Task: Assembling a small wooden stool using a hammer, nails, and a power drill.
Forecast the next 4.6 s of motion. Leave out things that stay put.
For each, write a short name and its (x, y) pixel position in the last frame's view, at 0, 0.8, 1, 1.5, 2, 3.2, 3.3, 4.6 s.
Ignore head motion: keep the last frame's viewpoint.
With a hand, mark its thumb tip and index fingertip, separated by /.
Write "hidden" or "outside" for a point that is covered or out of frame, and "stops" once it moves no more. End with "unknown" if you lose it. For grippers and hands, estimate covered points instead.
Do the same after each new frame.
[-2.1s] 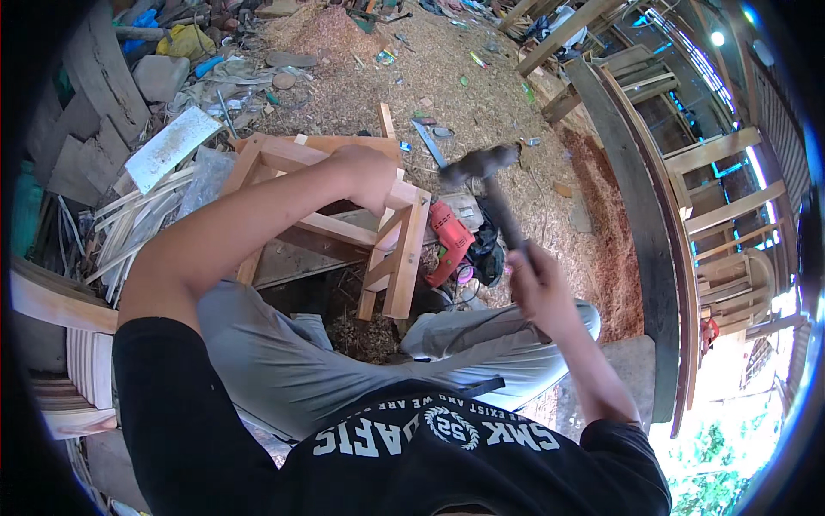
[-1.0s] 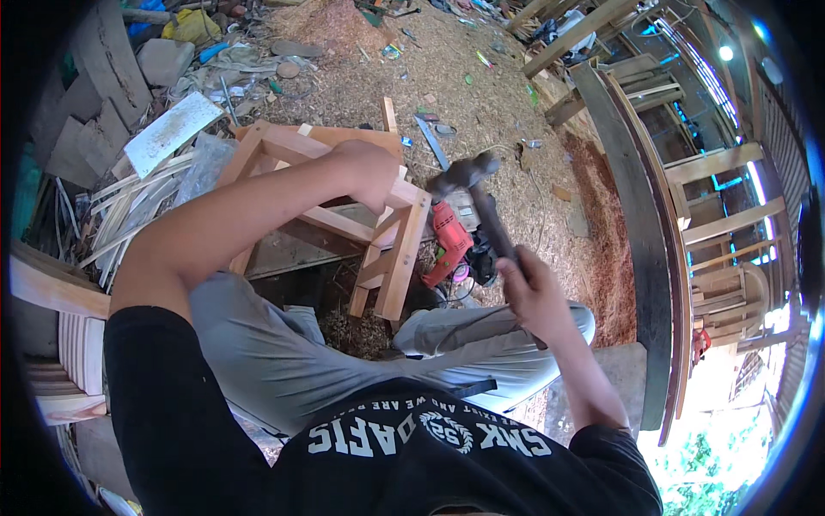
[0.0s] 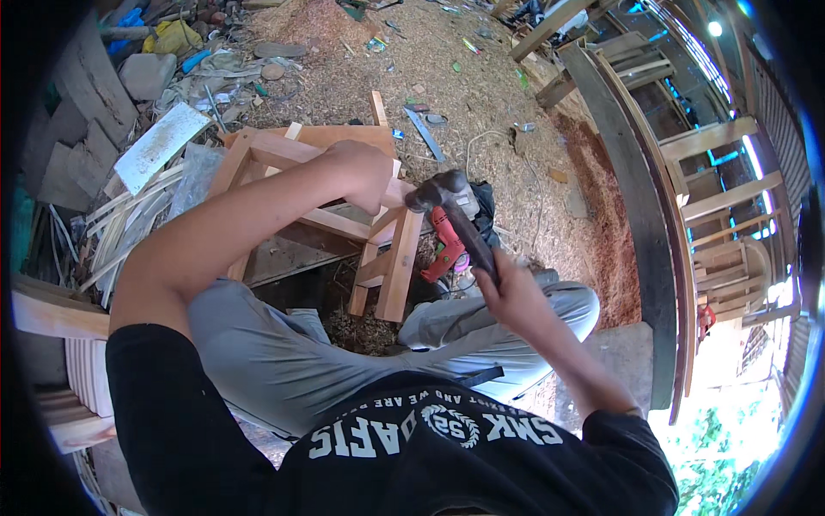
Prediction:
ball-peen hammer: (464, 230) (485, 220) (460, 212) (420, 223) (426, 231) (426, 231) (426, 231) hidden
small wooden stool frame: (327, 215) (323, 210) (322, 207) (322, 218) (337, 211) (364, 203) (369, 200) (318, 209)
red corded power drill: (446, 237) (446, 237) (446, 237) (446, 237) (446, 237) (430, 246) (438, 244) (488, 113)
left hand: (365, 210)/(357, 189) (360, 210)/(350, 191) (361, 211)/(349, 192) (354, 211)/(343, 189) (359, 197)/(370, 153) (432, 217)/(434, 177) (437, 221)/(440, 180) (252, 191)/(252, 160)
right hand: (489, 261)/(500, 258) (475, 246)/(470, 261) (449, 219)/(444, 231) (410, 230)/(424, 231) (375, 253)/(380, 226) (402, 256)/(421, 258) (414, 253)/(425, 255) (520, 165)/(498, 160)

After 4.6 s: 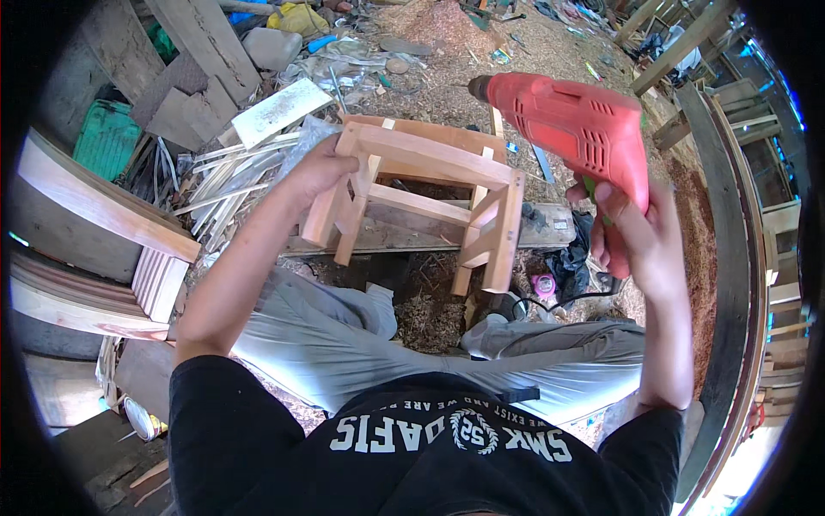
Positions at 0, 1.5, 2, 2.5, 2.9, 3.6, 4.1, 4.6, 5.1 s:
red corded power drill: (583, 132) (415, 48) (403, 42) (393, 21) (392, 21) (371, 23) (372, 23) (366, 25) (369, 33)
left hand: (359, 164)/(366, 139) (362, 162)/(344, 161) (365, 163)/(345, 160) (365, 175)/(367, 142) stops
right hand: (602, 187)/(585, 180) (442, 56)/(473, 87) (428, 45)/(471, 82) (394, 31)/(434, 54) (396, 35)/(432, 55) (387, 39)/(422, 57) (388, 50)/(421, 67) (375, 51)/(409, 66) (377, 56)/(403, 69)

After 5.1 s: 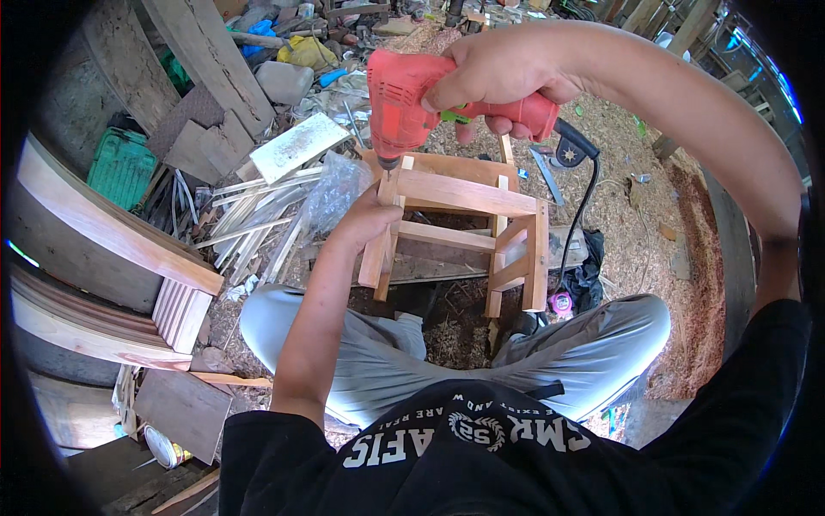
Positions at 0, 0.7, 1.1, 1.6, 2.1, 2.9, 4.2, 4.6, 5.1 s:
red corded power drill: (428, 95) (427, 101) (440, 93) (582, 108) (600, 229) (570, 254) (561, 269) stops
small metal nail: hidden hidden hidden hidden hidden hidden hidden (614, 217) (592, 156)
left hand: (400, 213)/(399, 184) (397, 212)/(397, 183) (393, 211)/(396, 184) (405, 196)/(377, 151) (566, 245)/(565, 225) (579, 263)/(580, 247) (589, 240)/(589, 240) (626, 191)/(629, 187) (587, 165)/(584, 158)
right hand: (429, 112)/(445, 121) (430, 119)/(445, 127) (431, 108)/(441, 120) (596, 125)/(574, 129) (607, 238)/(585, 229) (558, 260)/(551, 262) (577, 259)/(581, 261) (611, 216)/(611, 215) (598, 158)/(602, 151)

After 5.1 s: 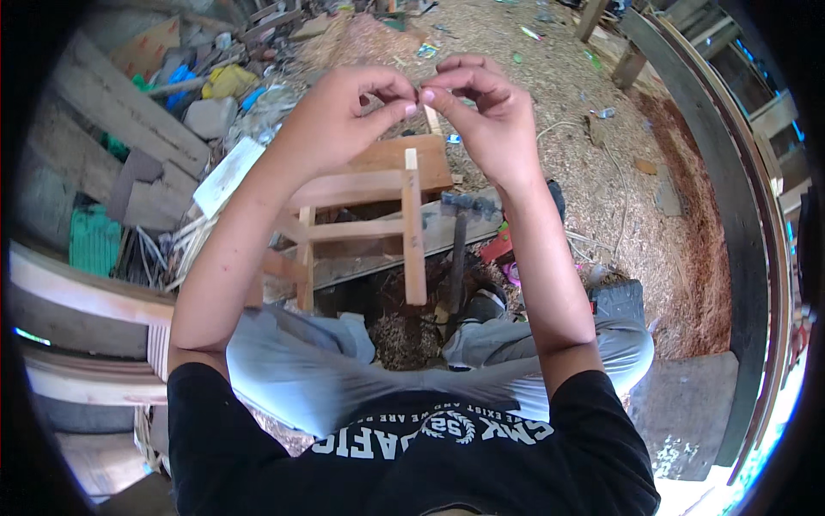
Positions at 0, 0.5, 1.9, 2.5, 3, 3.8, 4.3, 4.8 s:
ball-peen hammer: (460, 236) (459, 230) (421, 152) (244, 183) (224, 170) (221, 155) (217, 128) (247, 177)
small wooden stool frame: (342, 226) (342, 226) (324, 231) (295, 239) (295, 239) (295, 239) (295, 243) (307, 239)
small metal nail: (419, 97) (315, 155) (239, 200) stops
left hand: (411, 111)/(412, 103) (325, 168)/(326, 150) (245, 198)/(245, 193) (251, 198)/(250, 193) (251, 198)/(247, 194) (253, 199)/(249, 194) (270, 229)/(250, 205) (280, 248)/(275, 230)
right hand: (430, 95)/(432, 84) (451, 242)/(471, 242) (421, 190)/(426, 195) (278, 205)/(262, 167) (260, 198)/(240, 155) (253, 192)/(238, 140) (237, 160)/(247, 166) (278, 188)/(296, 201)

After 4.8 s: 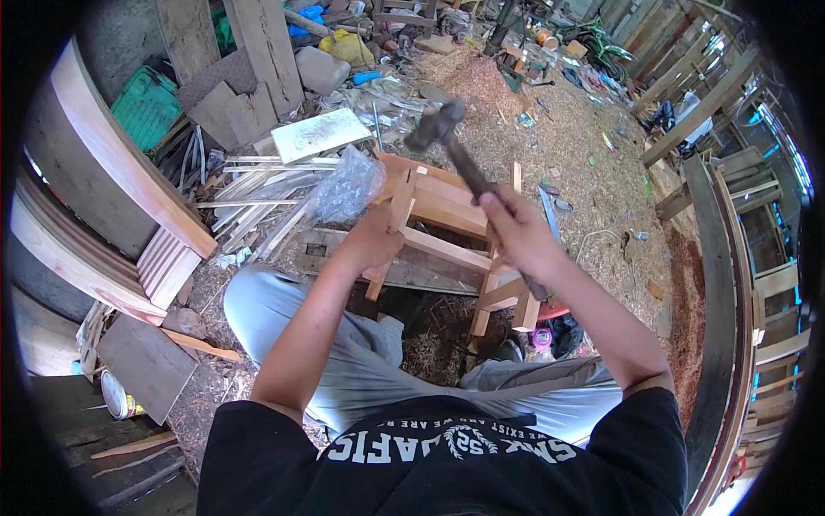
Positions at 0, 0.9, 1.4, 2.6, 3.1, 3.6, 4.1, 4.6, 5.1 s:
ball-peen hammer: (467, 168) (465, 194) (491, 155) (450, 199) (461, 203) (512, 134) (566, 96) (573, 74) (551, 90)
right hand: (488, 195)/(486, 211) (479, 204)/(485, 211) (492, 196)/(492, 208) (465, 211)/(475, 228) (481, 211)/(484, 229) (502, 174)/(501, 190) (538, 142)/(522, 166) (565, 99)/(542, 138) (540, 122)/(525, 151)

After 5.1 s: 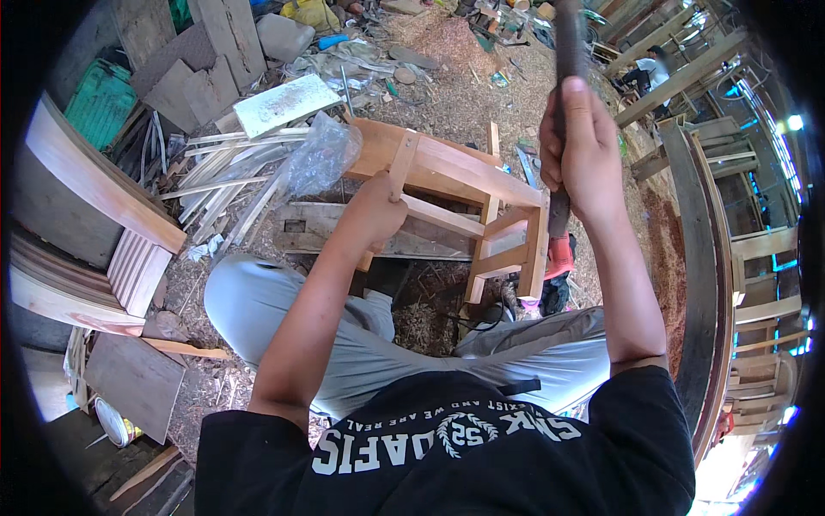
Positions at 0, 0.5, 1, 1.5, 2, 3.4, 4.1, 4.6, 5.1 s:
ball-peen hammer: (569, 58) (545, 66) (492, 162) (568, 219) (503, 253) hidden hidden hidden hidden
small wooden stool frame: (451, 209) (448, 211) (450, 208) (492, 210) (519, 222) (463, 211) stops
red corded power drill: (559, 255) (559, 255) (559, 255) (559, 255) (559, 255) (639, 180) (516, 135) (515, 138) (513, 131)
left hand: (399, 202)/(389, 195) (404, 202)/(394, 196) (402, 201)/(385, 171) (504, 210)/(508, 174) (552, 222)/(545, 207) (392, 217)/(359, 174) (390, 240)/(388, 182) stops
right hand: (558, 89)/(536, 118) (547, 103)/(533, 138) (506, 179)/(506, 209) (559, 240)/(556, 246) (501, 269)/(513, 268) (659, 220)/(657, 193) (553, 170)/(548, 151) (544, 169)/(534, 140) (547, 158)/(538, 131)

